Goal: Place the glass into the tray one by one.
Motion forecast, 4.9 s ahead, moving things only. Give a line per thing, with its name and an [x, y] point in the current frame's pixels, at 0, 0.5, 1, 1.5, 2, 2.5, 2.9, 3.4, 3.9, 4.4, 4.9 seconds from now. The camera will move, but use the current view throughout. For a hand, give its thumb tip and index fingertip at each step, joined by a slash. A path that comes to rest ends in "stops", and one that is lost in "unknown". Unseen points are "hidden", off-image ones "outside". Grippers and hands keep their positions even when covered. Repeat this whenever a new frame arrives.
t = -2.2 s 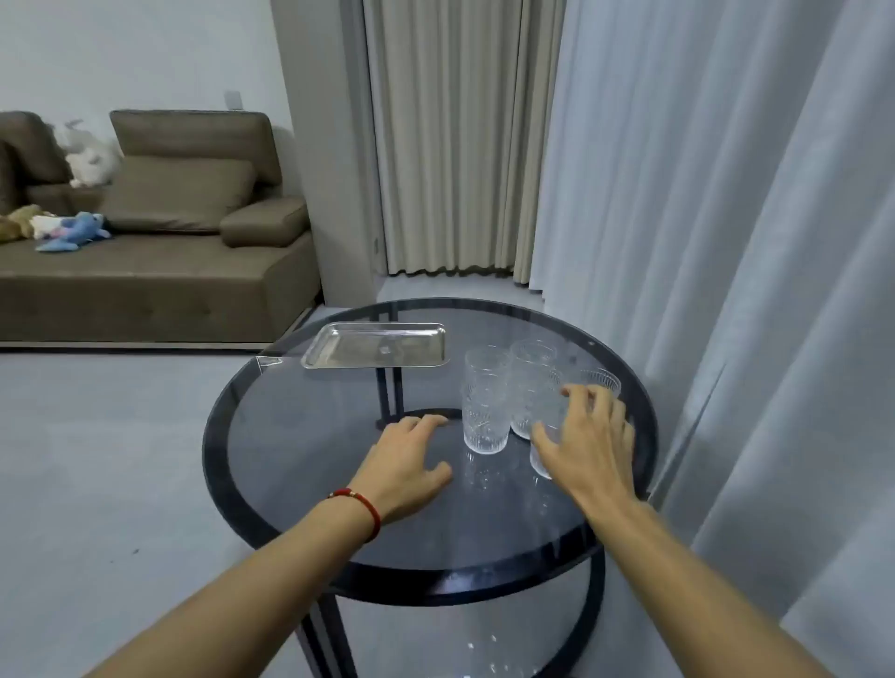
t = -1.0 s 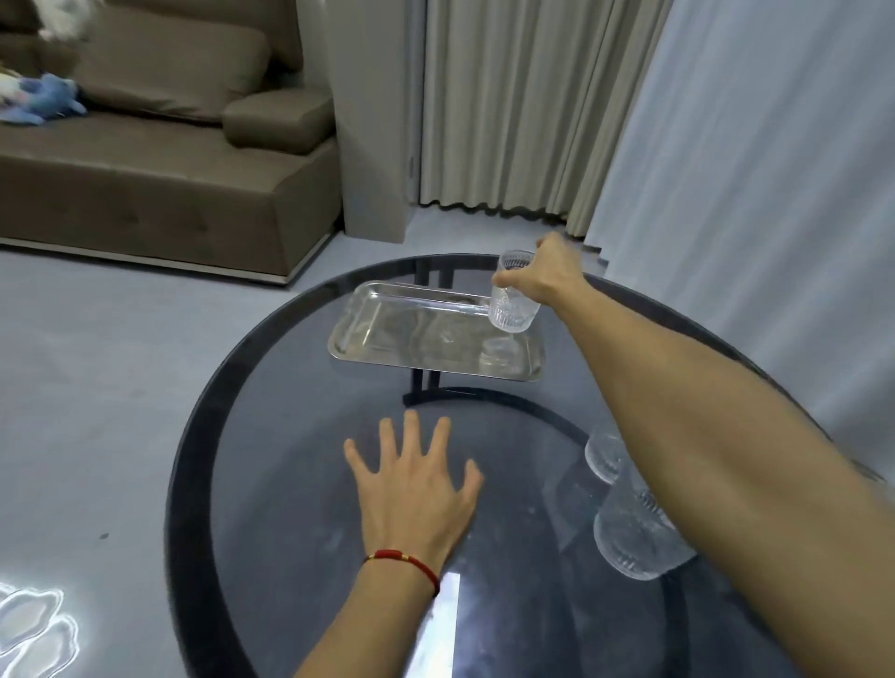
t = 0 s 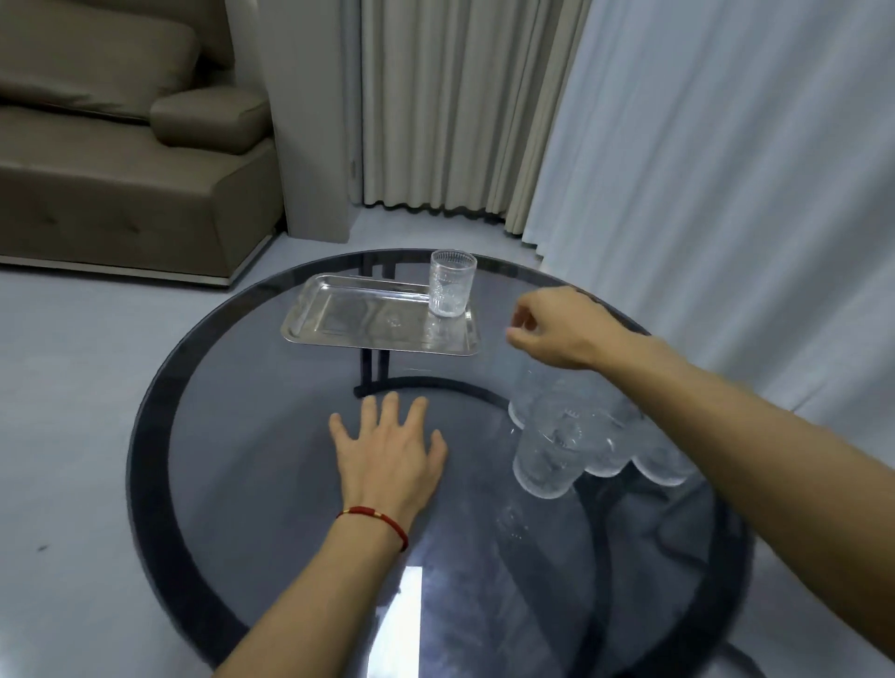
clear patterned glass: [552, 447] [552, 447] [500, 391] [398, 276] stops
clear patterned glass: [534, 394] [534, 394] [534, 394] [534, 394] [534, 394] [534, 394] [531, 399] [394, 301] [336, 270] [327, 274] [344, 277]
left hand: [436, 432]/[420, 400] [418, 480]/[402, 440] [389, 443]/[372, 411] [367, 417]/[345, 388] [367, 416]/[344, 385] [426, 449]/[410, 406] [382, 466]/[363, 422] [350, 427]/[327, 394] [347, 403]/[323, 372] [368, 403]/[345, 370] [482, 459]/[477, 422]
right hand: [508, 331]/[520, 330] [537, 447]/[569, 395] [476, 378]/[509, 322] [376, 266]/[408, 239] [379, 270]/[408, 250] [510, 386]/[522, 342] [510, 399]/[515, 341] [379, 307]/[405, 258] [312, 260]/[343, 235] [333, 269]/[343, 251] [565, 406]/[586, 370]

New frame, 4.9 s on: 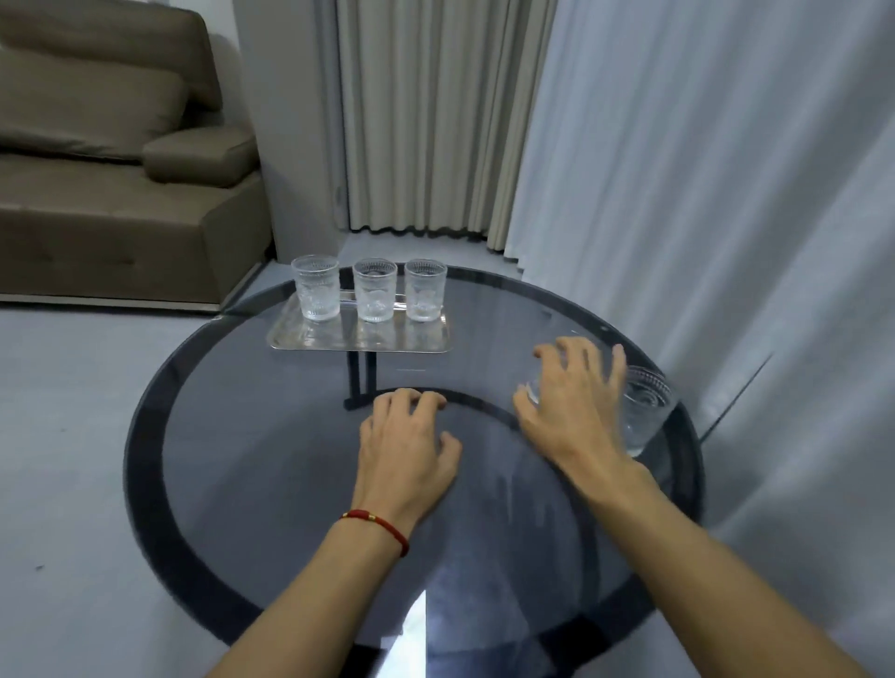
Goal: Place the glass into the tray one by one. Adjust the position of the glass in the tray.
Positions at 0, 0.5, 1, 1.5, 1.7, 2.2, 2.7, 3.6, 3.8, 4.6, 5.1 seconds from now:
clear patterned glass: [425, 289] [425, 289] [425, 289] [425, 289] [425, 289] [425, 289] [454, 346] [469, 355] stops
clear patterned glass: [375, 291] [375, 291] [375, 291] [375, 291] [375, 291] [375, 291] [391, 347] [401, 351] stops
clear patterned glass: [317, 288] [317, 288] [317, 288] [317, 288] [317, 288] [317, 288] [317, 346] [321, 354] stops
clear patterned glass: hidden [544, 408] [367, 362] [342, 308] [344, 308] [348, 324] [354, 385] [347, 406] stops
clear patterned glass: [566, 358] [566, 358] [566, 358] [566, 358] [566, 358] [566, 358] [538, 360] [414, 406] stops
clear patterned glass: [640, 410] [640, 410] [640, 410] [640, 410] [640, 410] [640, 410] [640, 410] [640, 410] [640, 410] [488, 401] [473, 403]
rectangular metal tray: [361, 323] [361, 323] [361, 323] [361, 323] [361, 323] [372, 339] [388, 398] [393, 421] stops
left hand: [446, 433]/[442, 402] [483, 467]/[469, 414] [400, 372]/[351, 356] [364, 321]/[319, 302] [364, 329]/[318, 308] [403, 379]/[395, 368] [418, 446]/[408, 435] [409, 460]/[406, 442] [420, 463]/[412, 445] [435, 471]/[416, 461] [426, 468]/[413, 459]
right hand: [519, 383]/[539, 352] [524, 424]/[548, 363] [423, 414]/[434, 389] [416, 415]/[419, 389] [416, 414]/[419, 388] [505, 383]/[508, 351] [515, 367]/[555, 318] [470, 389]/[475, 356] [577, 405]/[599, 364] [463, 413]/[503, 342] [454, 414]/[479, 353]

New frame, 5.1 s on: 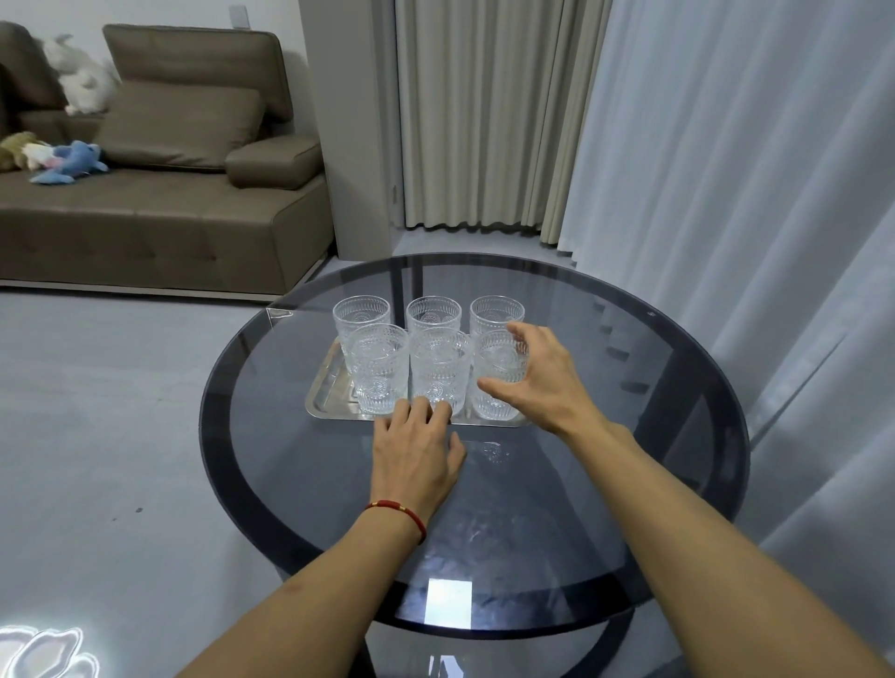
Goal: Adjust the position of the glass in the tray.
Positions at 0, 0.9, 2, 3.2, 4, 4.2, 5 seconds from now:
left hand: [451, 432]/[440, 424] [447, 431]/[440, 426] [445, 429]/[440, 425] [399, 367]/[388, 364] [384, 347]/[381, 333] [375, 346]/[371, 330] [366, 346]/[355, 327]
right hand: [479, 383]/[507, 328] [522, 312]/[499, 303] [522, 321]/[498, 340] [475, 295]/[465, 296] [424, 321]/[434, 292] [423, 322]/[436, 295] [448, 288]/[454, 296]

